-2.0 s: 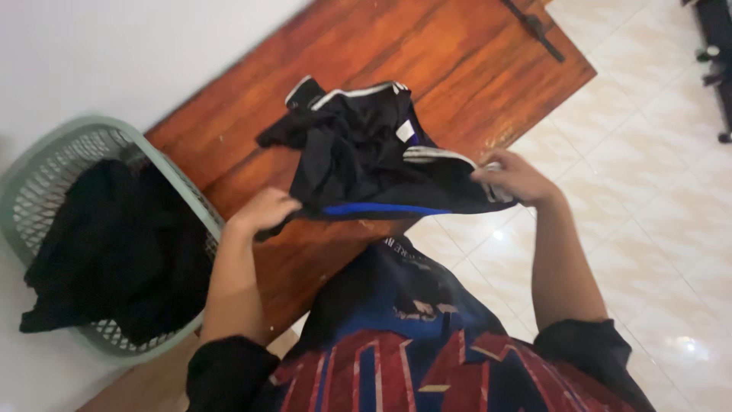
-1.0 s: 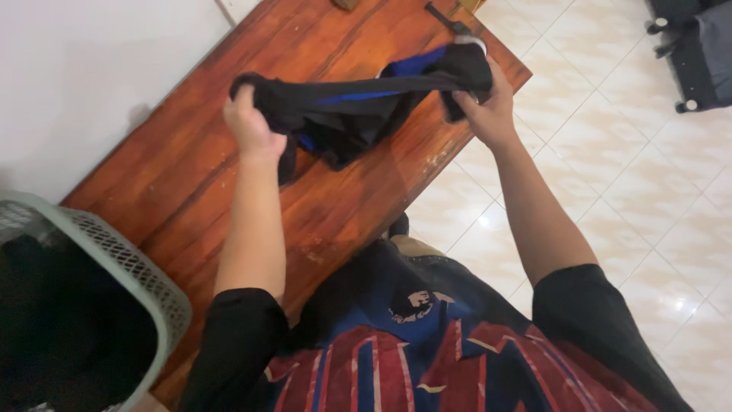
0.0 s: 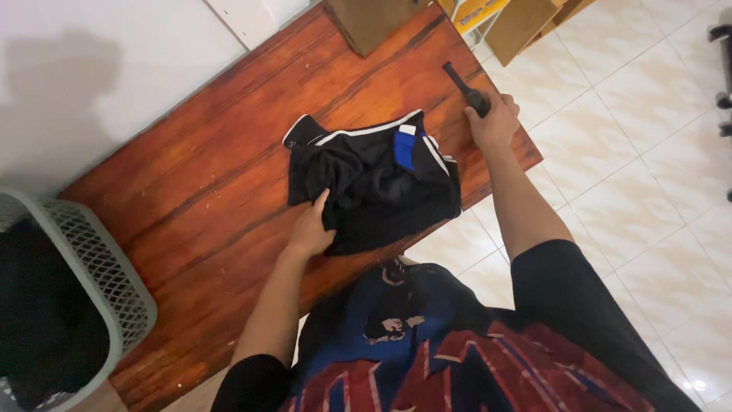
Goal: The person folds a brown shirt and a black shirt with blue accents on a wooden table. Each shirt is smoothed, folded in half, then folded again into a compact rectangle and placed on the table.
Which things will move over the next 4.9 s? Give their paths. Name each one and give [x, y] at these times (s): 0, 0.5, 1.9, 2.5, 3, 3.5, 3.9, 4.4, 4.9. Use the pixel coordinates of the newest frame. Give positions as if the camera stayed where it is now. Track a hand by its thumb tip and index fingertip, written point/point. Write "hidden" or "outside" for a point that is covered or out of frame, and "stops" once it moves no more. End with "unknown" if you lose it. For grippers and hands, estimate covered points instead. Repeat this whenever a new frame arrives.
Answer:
black shirt with blue accents: [372, 183] [372, 181] [317, 192] [311, 206] [307, 209] [316, 214] [281, 208] [261, 152] [276, 172]
left hand: [333, 234]/[326, 189] [333, 228]/[325, 185] [184, 255]/[183, 237] [172, 258]/[175, 254] [257, 258]/[253, 236] [296, 287]/[301, 266] [209, 210]/[203, 196] [171, 244]/[166, 228] [234, 274]/[249, 252]
right hand: [468, 111]/[483, 94] [467, 114]/[482, 93] [383, 231]/[386, 215] [458, 198]/[456, 189] [413, 234]/[409, 236] [365, 230]/[376, 211] [357, 163]/[354, 154] [395, 159]/[392, 124] [420, 208]/[421, 202]

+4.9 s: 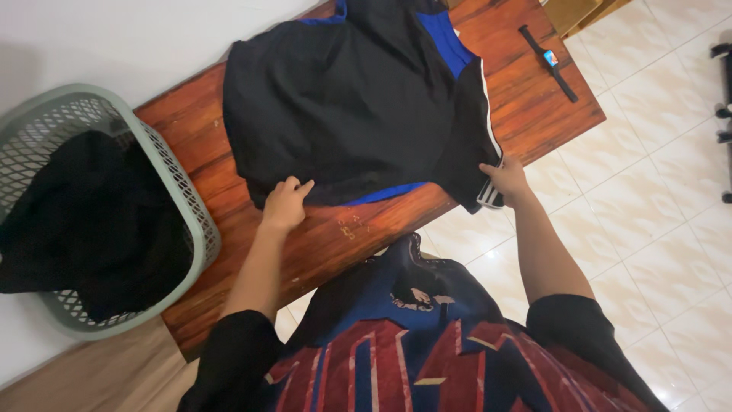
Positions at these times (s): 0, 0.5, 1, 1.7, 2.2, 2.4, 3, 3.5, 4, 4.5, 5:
black shirt with blue accents: [355, 109] [367, 122] [371, 143] [367, 128] [357, 117] [359, 118] [369, 126] stops
left hand: [295, 203]/[312, 184] [297, 229]/[307, 221] [298, 248]/[310, 244] [291, 216]/[287, 219] [276, 196]/[241, 168] [274, 208]/[238, 176] [264, 203]/[238, 184] [247, 179]/[245, 182] [262, 205]/[234, 176] [382, 188]/[382, 162] [312, 188]/[290, 157]
right hand: [483, 166]/[483, 162] [529, 172]/[525, 171] [530, 204]/[516, 198] [537, 102]/[528, 107] [487, 62]/[484, 61] [496, 112]/[505, 101] [514, 147]/[518, 149] [519, 133]/[524, 138] [515, 150]/[522, 152] [420, 171]/[426, 145] [454, 165]/[476, 133]

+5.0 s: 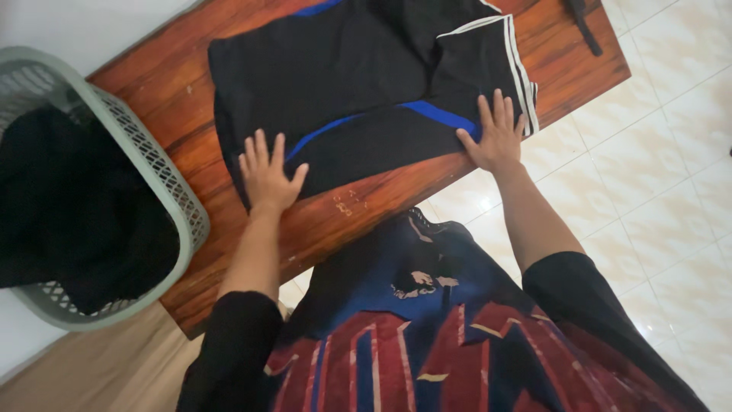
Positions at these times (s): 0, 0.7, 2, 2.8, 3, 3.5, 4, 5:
black shirt with blue accents: [366, 94] [377, 96] [383, 93] [369, 107] [364, 108] [377, 107] [368, 108] [371, 113]
left hand: [306, 164]/[280, 131] [412, 114]/[407, 93] [425, 126]/[435, 128] [421, 108]/[400, 97] [423, 104]/[412, 105] [461, 152]/[469, 125] [392, 158]/[382, 117] [281, 177]/[275, 168]
right hand: [458, 133]/[482, 96] [495, 118]/[516, 91] [507, 141]/[504, 135] [516, 157]/[512, 143] [520, 155]/[512, 150] [496, 168]/[498, 148] [472, 156]/[497, 120] [543, 138]/[539, 131]

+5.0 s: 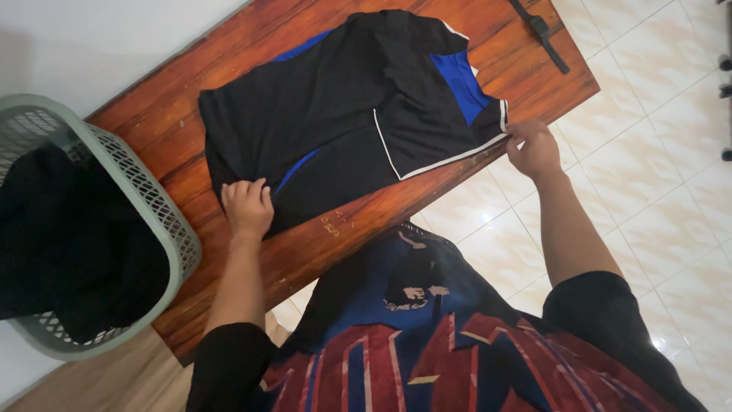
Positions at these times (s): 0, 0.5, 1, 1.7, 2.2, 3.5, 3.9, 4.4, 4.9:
black shirt with blue accents: [349, 124] [346, 126] [352, 121] [358, 115] [377, 114] [379, 106] [378, 107] [380, 108] [370, 93]
left hand: [267, 188]/[261, 179] [245, 189]/[233, 176] [242, 200]/[219, 174] [239, 126]/[230, 114] [244, 103]/[233, 104] [301, 111]/[277, 84] [299, 107]/[275, 79] [301, 106]/[278, 76] [275, 81]/[232, 63]
right hand: [514, 140]/[509, 133] [506, 129]/[504, 123] [459, 126]/[465, 113] [464, 129]/[483, 98] [483, 123]/[503, 92] [452, 48]/[454, 37] [449, 71]/[450, 33] outside [463, 10]/outside

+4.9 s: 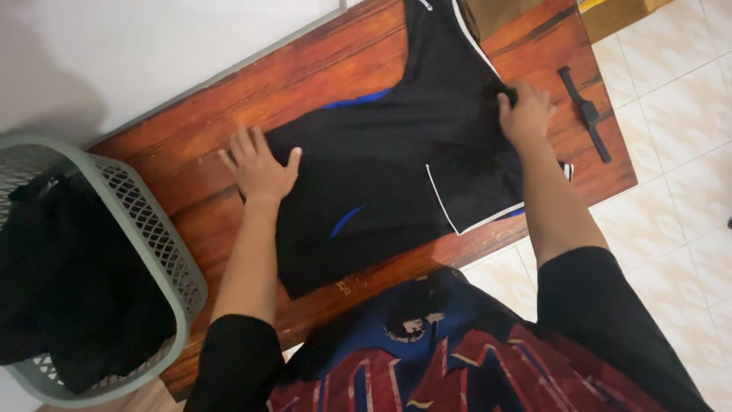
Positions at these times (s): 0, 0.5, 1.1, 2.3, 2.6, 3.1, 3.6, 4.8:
black shirt with blue accents: [395, 172] [394, 168] [394, 167] [421, 185] [421, 189] [416, 187] [418, 195] [418, 203]
left hand: [297, 152]/[254, 128] [294, 158]/[255, 126] [259, 169]/[249, 166] [295, 264]/[293, 247] [339, 257]/[324, 218] [338, 263]/[330, 224] [319, 247]/[326, 225] [480, 272]/[493, 244]
right hand: [501, 98]/[514, 88] [506, 87]/[519, 83] [500, 77]/[504, 64] [530, 142]/[543, 128] [472, 129]/[460, 112] [504, 132]/[507, 128] [497, 238]/[505, 228] [534, 222]/[525, 222]

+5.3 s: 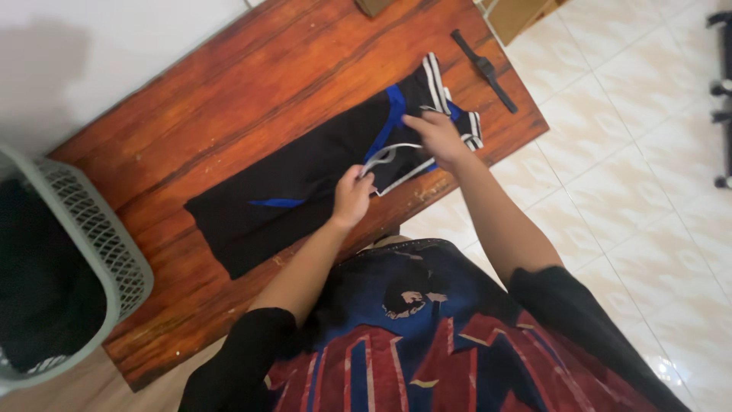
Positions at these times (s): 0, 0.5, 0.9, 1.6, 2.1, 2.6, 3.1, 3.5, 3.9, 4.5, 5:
black shirt with blue accents: [337, 172] [339, 159] [343, 159] [354, 161] [347, 162] [344, 168] [367, 156] [368, 154] [354, 166] [357, 170] [353, 183]
left hand: [372, 177]/[373, 178] [353, 180]/[351, 177] [379, 170]/[369, 137] [271, 238]/[245, 220] [251, 229]/[215, 222] [252, 211]/[249, 203] [281, 182]/[268, 163] [282, 202]/[270, 190] [266, 214]/[258, 200] [260, 225]/[276, 211] [272, 237]/[278, 235]
right hand: [405, 120]/[408, 129] [387, 126]/[392, 108] [381, 140]/[392, 106] [391, 144]/[401, 112] [293, 261]/[286, 216] [276, 267]/[274, 227] [335, 214]/[340, 214] [340, 197]/[345, 204] [341, 225]/[352, 231] [328, 264]/[320, 225] [358, 263]/[352, 243]

